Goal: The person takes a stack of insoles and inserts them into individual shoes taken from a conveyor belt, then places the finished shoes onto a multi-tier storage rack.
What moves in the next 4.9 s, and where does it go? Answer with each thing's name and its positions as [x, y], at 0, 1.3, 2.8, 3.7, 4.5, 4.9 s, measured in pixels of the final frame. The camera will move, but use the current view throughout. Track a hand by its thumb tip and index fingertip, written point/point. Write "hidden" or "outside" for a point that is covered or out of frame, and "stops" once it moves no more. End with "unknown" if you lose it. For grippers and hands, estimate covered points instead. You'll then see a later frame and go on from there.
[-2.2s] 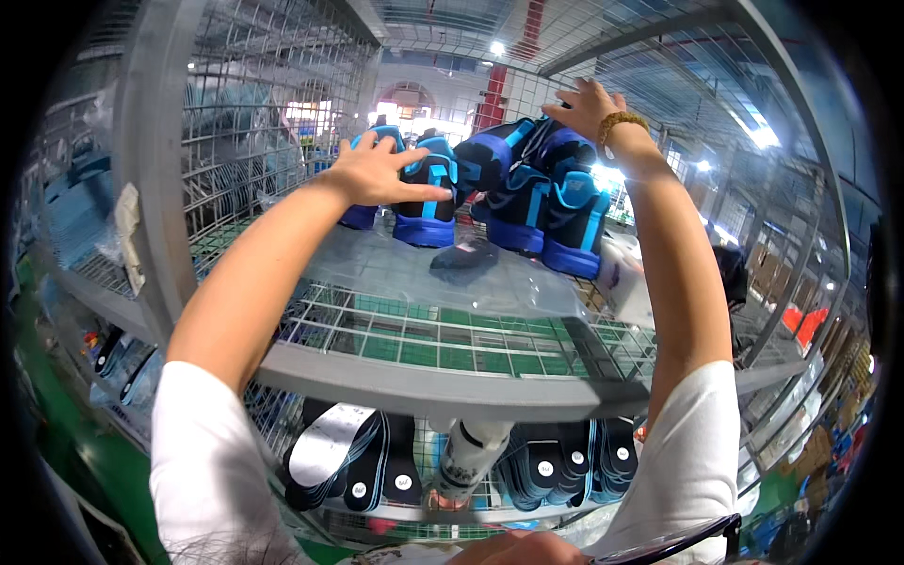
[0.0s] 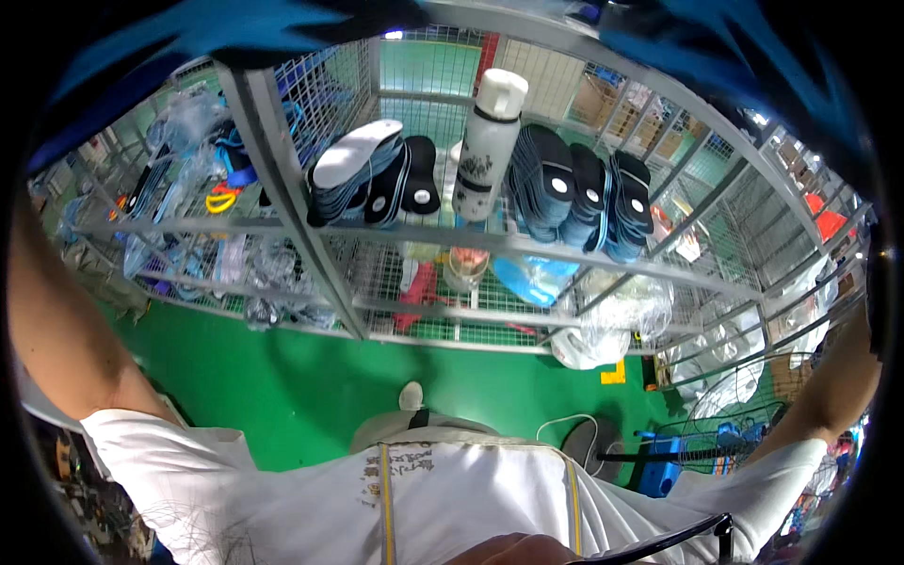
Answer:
pair of blue and black sneakers: [184, 42] [425, 325] [425, 329] [426, 331] [422, 326] [421, 323]
pair of blue and black sneakers: [749, 64] [473, 326] stops
left hand: [298, 305]/[273, 306] [440, 339]/[433, 332] [411, 298]/[410, 293] [415, 298]/[411, 285] [403, 295]/[402, 285] [398, 299]/[397, 292]
right hand: [840, 266]/[844, 194] [479, 334]/[483, 328] [440, 306]/[439, 299] [435, 305]/[434, 298] [496, 377]/[499, 374] [497, 357]/[497, 356]

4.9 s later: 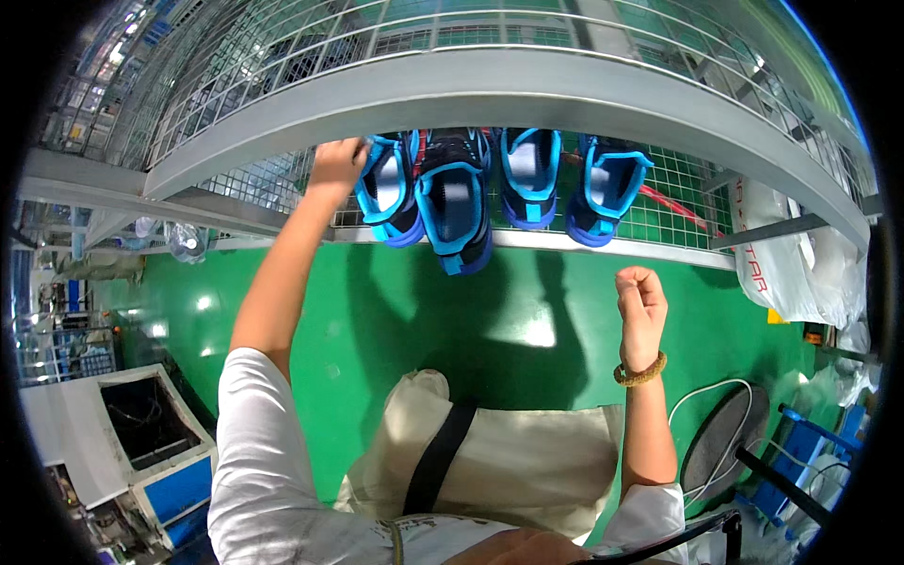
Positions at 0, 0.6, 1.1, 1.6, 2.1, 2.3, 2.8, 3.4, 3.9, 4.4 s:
pair of blue and black sneakers: [427, 195] [429, 196] [429, 192] [447, 212] [447, 212] [447, 212] [447, 212] [447, 212] [433, 210] [423, 225]
pair of blue and black sneakers: [571, 182] [571, 182] [571, 182] [571, 182] [571, 182] [571, 182] [571, 182] [571, 182] [537, 196] [524, 210]
left hand: [365, 151]/[359, 137] [361, 161]/[347, 148] [367, 138]/[360, 136] [443, 144]/[444, 131] [522, 135]/[510, 108] [518, 149]/[508, 119] [519, 141]/[507, 112] [520, 149]/[506, 119] [412, 201]/[384, 190] [447, 218]/[414, 212]
right hand: [620, 281]/[620, 279] [542, 308]/[543, 304] [532, 313]/[535, 306] [642, 178]/[652, 155] [622, 150]/[629, 134] [618, 157]/[624, 140] [612, 155]/[616, 138] [613, 137]/[619, 121] [569, 188]/[586, 157] [519, 193]/[539, 165]

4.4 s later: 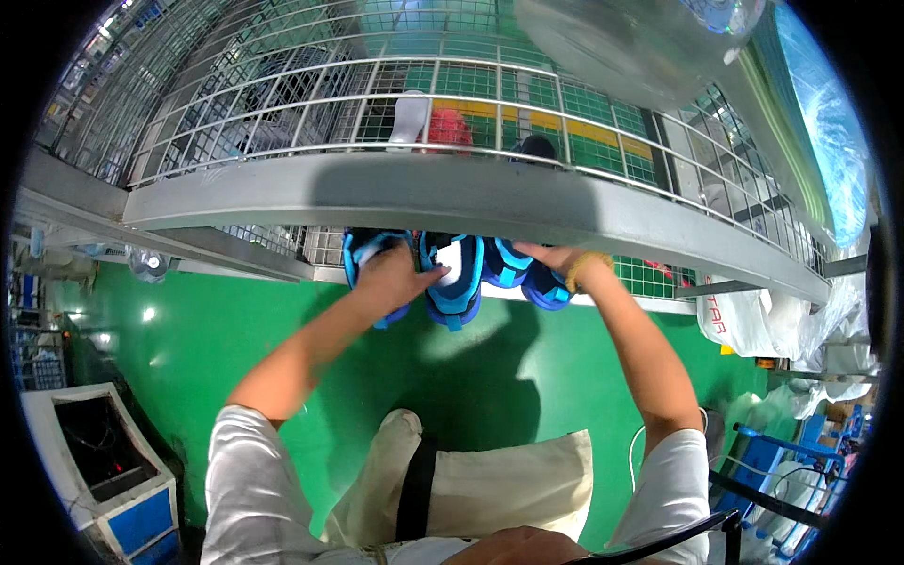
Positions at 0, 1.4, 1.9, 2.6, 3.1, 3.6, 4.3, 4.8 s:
pair of blue and black sneakers: [417, 273] hidden hidden hidden hidden hidden hidden [469, 97]
pair of blue and black sneakers: [527, 270] hidden hidden hidden hidden hidden hidden [568, 114]
pair of blue and black sneakers: hidden hidden hidden hidden hidden hidden [677, 417] [599, 267]
left hand: [442, 267]/[404, 256] [437, 547]/[436, 524] unknown
right hand: [514, 248]/[530, 218] [542, 564]/[515, 557] unknown

